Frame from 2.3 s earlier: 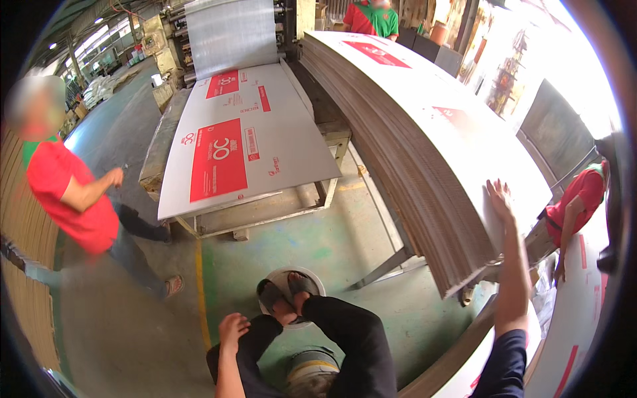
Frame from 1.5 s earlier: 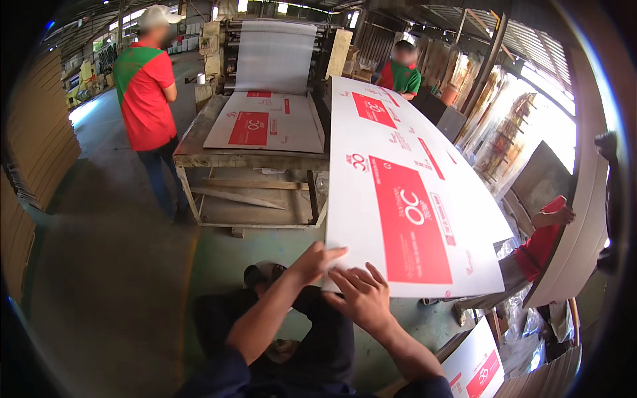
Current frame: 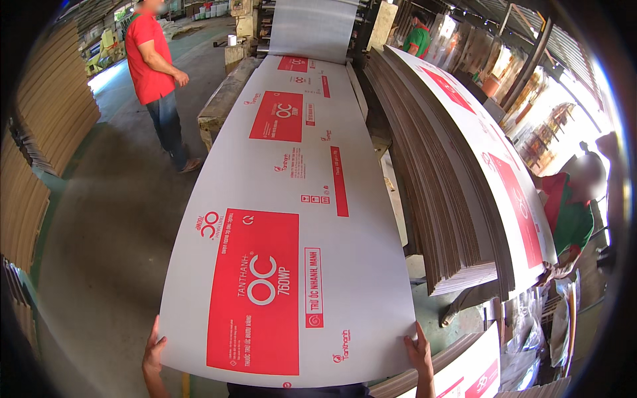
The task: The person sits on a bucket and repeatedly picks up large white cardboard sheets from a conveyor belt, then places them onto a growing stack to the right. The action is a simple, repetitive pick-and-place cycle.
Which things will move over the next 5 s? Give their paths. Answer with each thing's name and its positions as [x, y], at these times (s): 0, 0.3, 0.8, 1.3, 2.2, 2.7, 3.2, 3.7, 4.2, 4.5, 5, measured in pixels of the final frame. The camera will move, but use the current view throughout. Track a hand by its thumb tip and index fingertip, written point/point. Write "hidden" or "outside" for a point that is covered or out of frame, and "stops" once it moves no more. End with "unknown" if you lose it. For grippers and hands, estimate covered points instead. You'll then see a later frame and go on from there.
white cardboard sheet with red print: [294, 184] [298, 188] [320, 145] [253, 115] [338, 74] stops
white cardboard sheet with red print: hidden [472, 129] [472, 129] [472, 129] [479, 130] [464, 142] [428, 161] [300, 191] [309, 194] [317, 195] [331, 152]
left hand: [167, 341]/[160, 317] [159, 336]/[152, 313] [170, 271]/[168, 254] [133, 232]/[133, 218] [233, 307]/[232, 301] [366, 234]/[382, 239] [222, 304]/[223, 307] [170, 336]/[160, 310] [160, 351]/[153, 329] [155, 349]/[147, 329] [167, 280]/[163, 264]
right hand: [406, 339]/[417, 322] [400, 342]/[412, 326] [403, 274]/[409, 265] [385, 242]/[391, 237] [482, 242]/[492, 230] [369, 275]/[374, 248] [494, 334]/[495, 340] [403, 322]/[415, 321] [409, 344]/[423, 329] [408, 350]/[419, 337] [410, 289]/[415, 281]

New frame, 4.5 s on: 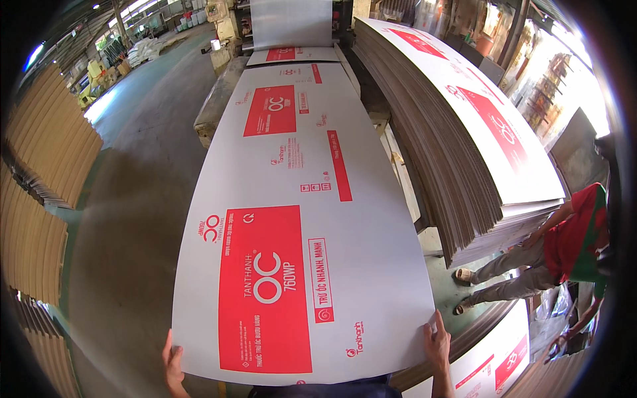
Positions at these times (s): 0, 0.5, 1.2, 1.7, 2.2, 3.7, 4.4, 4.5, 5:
white cardboard sheet with red print: [294, 179] [303, 135] [300, 98] [282, 37] stops
white cardboard sheet with red print: [466, 88] [466, 88] [466, 88] [466, 88] [479, 76] [281, 170] [287, 176] [287, 169] [291, 126]
left hand: [181, 347]/[173, 330] [187, 281]/[182, 266] [186, 211]/[183, 203] [225, 246]/[227, 250] [260, 280]/[256, 271] [196, 342]/[189, 322] [184, 340]/[175, 323] [185, 330]/[176, 313] [189, 264]/[183, 251]
right hand: [428, 326]/[439, 311] [425, 263]/[430, 253] [418, 186]/[420, 184] [456, 183]/[457, 166] [510, 199]/[512, 187] [416, 294]/[429, 289] [426, 322]/[437, 310] [426, 311]/[436, 299] [418, 241]/[422, 235]

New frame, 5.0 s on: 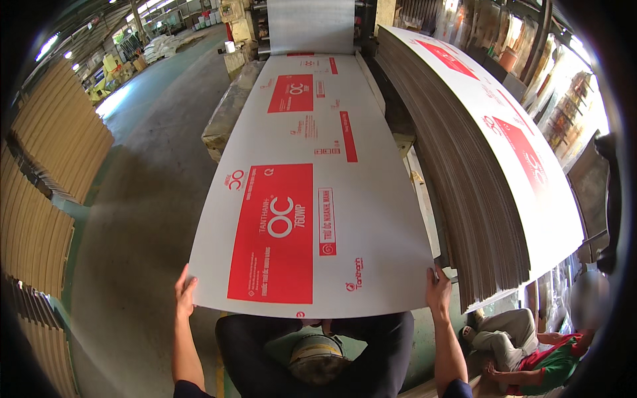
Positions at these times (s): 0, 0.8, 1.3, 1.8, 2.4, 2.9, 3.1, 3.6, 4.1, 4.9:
white cardboard sheet with red print: [307, 147] [317, 108] [293, 42] [293, 42] [293, 42] [293, 42] [293, 42] [293, 42] [293, 42] hidden
white cardboard sheet with red print: [496, 104] [496, 104] [497, 108] [485, 135] [397, 167] [290, 215] [291, 220] [307, 248] [315, 155] [310, 126]
left hand: [195, 279]/[190, 264] [190, 232]/[196, 231] [296, 324]/[298, 319] [395, 257]/[396, 255] [208, 336]/[208, 319] [197, 360]/[191, 337] [198, 364]/[188, 341] [192, 372]/[183, 356] [194, 305]/[188, 291] [174, 235]/[178, 232]
right hand: [431, 268]/[435, 262] [411, 198]/[428, 195] [522, 262]/[529, 248] [388, 308]/[386, 296] [485, 359]/[481, 367] [435, 330]/[441, 333] [441, 337]/[450, 327] [438, 358]/[448, 347] [438, 296]/[445, 287] [418, 222]/[424, 223]

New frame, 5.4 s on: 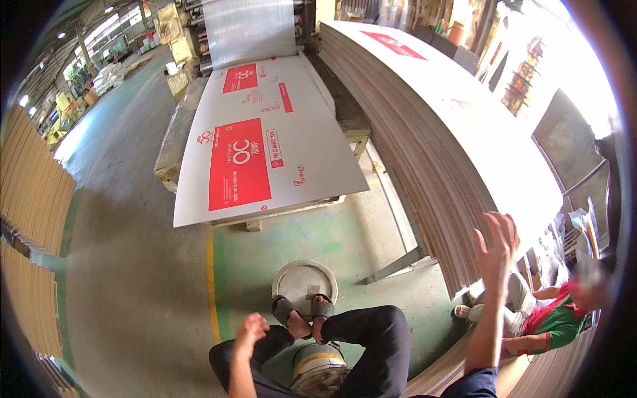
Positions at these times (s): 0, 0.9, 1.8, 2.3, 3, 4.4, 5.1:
white cardboard sheet with red print: [453, 95] [435, 113] [259, 205] [231, 228] [259, 186] [247, 88] [247, 88]
white cardboard sheet with red print: hidden hidden [452, 88] [452, 88] [452, 88] [452, 88] [442, 112]
left hand: [256, 319]/[259, 317] [397, 263]/[383, 258] [205, 370]/[191, 350] [194, 395]/[179, 369] [181, 339]/[176, 327] [261, 319]/[265, 317] [381, 262]/[400, 260]
right hand: [483, 237]/[489, 220] [425, 305]/[428, 288] [426, 298]/[446, 288] [429, 322]/[437, 311] [418, 287]/[425, 279] [491, 236]/[500, 216] [401, 304]/[404, 296]

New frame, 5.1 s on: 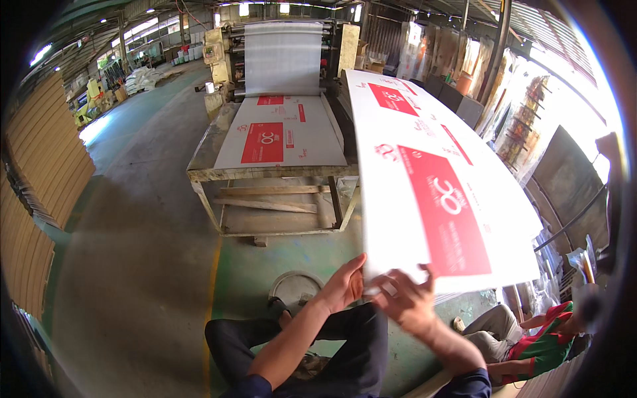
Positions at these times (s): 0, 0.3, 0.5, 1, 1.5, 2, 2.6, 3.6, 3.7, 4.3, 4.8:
white cardboard sheet with red print: [426, 147] [397, 170] [381, 185] [282, 192] [279, 220] [279, 227] [279, 184] [276, 132] stops
left hand: [363, 258]/[381, 262] [261, 312]/[266, 307] [235, 347]/[240, 341] [202, 349]/[186, 331] [186, 370]/[177, 354] [179, 374]/[170, 360] [185, 297]/[179, 286] [245, 315]/[248, 315] [262, 327]/[264, 325] [311, 349]/[313, 344] [342, 325]/[348, 319]
right hand: [378, 297]/[380, 288] [496, 323]/[511, 315] [487, 355]/[501, 354] [412, 313]/[428, 305] [405, 346]/[421, 329] [405, 356]/[422, 339] [386, 279]/[396, 274] [475, 248]/[484, 228] [481, 253]/[488, 236] [488, 259]/[491, 245] [479, 255]/[479, 232]

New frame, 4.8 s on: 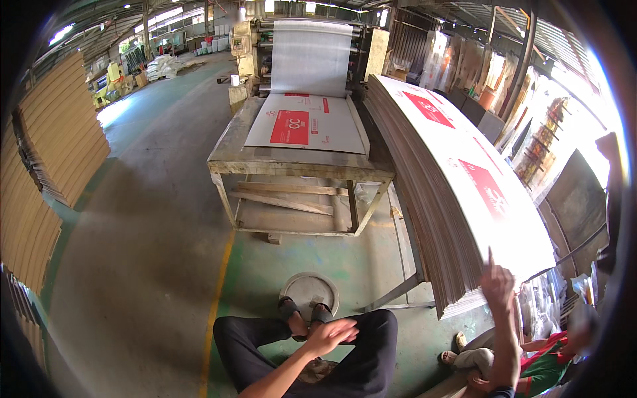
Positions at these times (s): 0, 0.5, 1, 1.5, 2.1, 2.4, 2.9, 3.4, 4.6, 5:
white cardboard sheet with red print: [463, 149] [422, 175] [331, 191] [299, 226] [301, 179] [295, 168] [301, 150] [307, 109] stops
white cardboard sheet with red print: hidden [465, 150] [465, 150] [465, 150] [465, 150] [465, 150] [465, 150] [466, 153] [426, 168] [377, 194]
left hand: [350, 330]/[356, 325] [303, 286]/[307, 285] [203, 340]/[193, 318] [190, 371]/[181, 351] [193, 292]/[189, 279] [179, 264]/[177, 253] [164, 239]/[163, 239] [285, 338]/[288, 336] [318, 286]/[317, 284] [212, 356]/[213, 346]
right hand: [489, 271]/[492, 248] [494, 315]/[511, 305] [448, 342]/[458, 342] [414, 355]/[428, 346] [401, 287]/[412, 286] [396, 268]/[403, 277] [386, 212]/[403, 215] [490, 277]/[500, 261] [489, 310]/[503, 298] [466, 368]/[488, 360]

